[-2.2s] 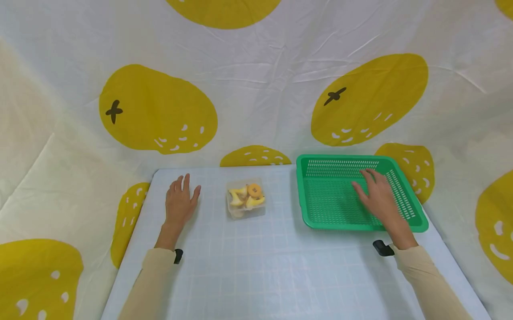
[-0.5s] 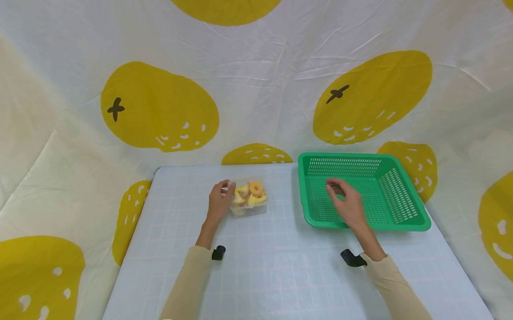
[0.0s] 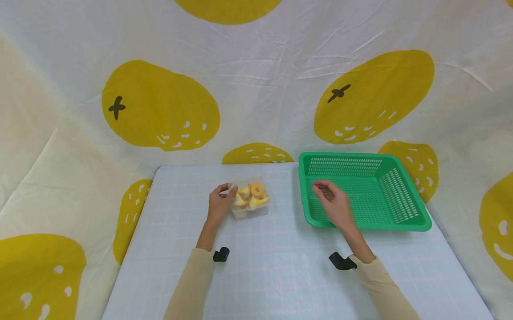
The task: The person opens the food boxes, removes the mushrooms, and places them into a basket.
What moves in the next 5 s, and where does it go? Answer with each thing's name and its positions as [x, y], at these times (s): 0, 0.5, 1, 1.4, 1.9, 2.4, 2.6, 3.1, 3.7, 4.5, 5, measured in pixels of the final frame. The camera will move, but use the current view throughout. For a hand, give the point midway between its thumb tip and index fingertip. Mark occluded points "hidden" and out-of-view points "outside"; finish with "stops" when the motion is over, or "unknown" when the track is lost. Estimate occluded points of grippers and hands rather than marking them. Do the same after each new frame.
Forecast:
clear plastic box with hinged lid: [250, 200] [252, 204] [254, 208] stops
yellow mushroom with orange cap: [257, 190] [259, 194] [261, 198] stops
yellow toy mushroom: [257, 203] [260, 207] [263, 211] [263, 212] [263, 212] [264, 211] [264, 211] [267, 210] [259, 215] stops
yellow mushroom with pale gills: [240, 201] [242, 206] [244, 211] stops
yellow mushroom with pale gills: [244, 192] [247, 196] [248, 201] stops
left hand: [232, 187] [233, 192] [235, 197] [239, 209] [239, 213] [239, 212] [240, 212] [239, 213] [240, 213] [234, 201] [233, 198]
right hand: [314, 187] [291, 200] [268, 223] [259, 226] [255, 223] [253, 221] [253, 221] [252, 217] [267, 199] [268, 194] [266, 188]

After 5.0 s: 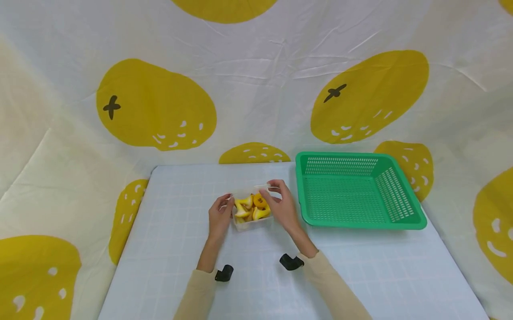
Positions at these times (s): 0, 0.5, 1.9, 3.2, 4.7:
yellow mushroom with orange cap: [260, 201] [260, 201] [260, 202] [281, 192] [316, 196]
right hand: [263, 188] [261, 173] [259, 186] [283, 191] [320, 198]

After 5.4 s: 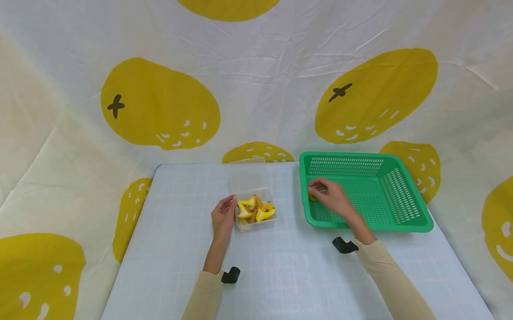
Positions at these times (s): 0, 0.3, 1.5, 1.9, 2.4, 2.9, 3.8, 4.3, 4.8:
yellow toy mushroom: [265, 214] [265, 214] [263, 213] [264, 213] [264, 210] [277, 203] [312, 190] [325, 195] [322, 208]
right hand: [310, 189] [302, 186] [253, 215] [255, 218] [259, 208] [275, 200] [315, 185] [328, 191] [323, 204]

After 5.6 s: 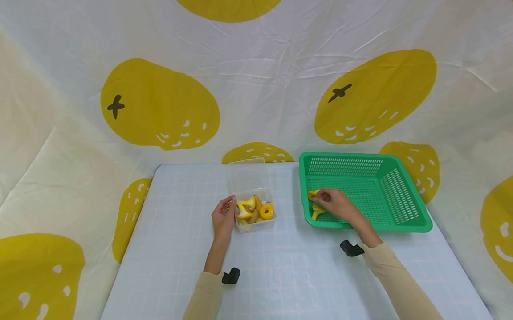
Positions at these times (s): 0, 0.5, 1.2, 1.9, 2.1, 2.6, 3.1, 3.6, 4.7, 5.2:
yellow mushroom with pale gills: [243, 212] [243, 212] [243, 212] [243, 212] [241, 211] [243, 210] [255, 206] [272, 196] [315, 188] [325, 193]
right hand: [316, 201] [305, 188] [274, 190] [247, 205] [241, 210] [243, 213] [256, 205] [272, 194] [318, 184] [327, 190]

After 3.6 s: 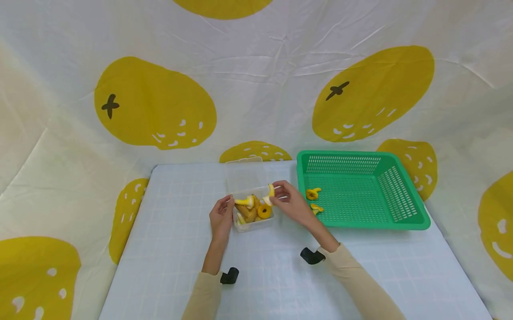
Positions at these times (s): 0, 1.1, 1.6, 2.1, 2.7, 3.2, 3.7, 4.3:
yellow mushroom with pale gills: [269, 196] [313, 186] [323, 192] [322, 200] [324, 200] hidden hidden [329, 200]
right hand: [270, 193] [316, 183] [325, 189] [324, 197] [325, 193] [316, 188] [299, 184] [272, 187]

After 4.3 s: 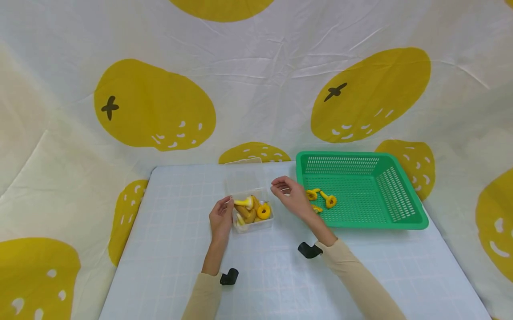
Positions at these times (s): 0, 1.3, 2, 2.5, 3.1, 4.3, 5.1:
yellow mushroom with pale gills: [246, 203] [243, 204] [260, 197] [275, 193] [299, 188] [335, 204] [335, 211]
right hand: [271, 187] [241, 207] [257, 194] [274, 188] [301, 181] [335, 199] [336, 203]

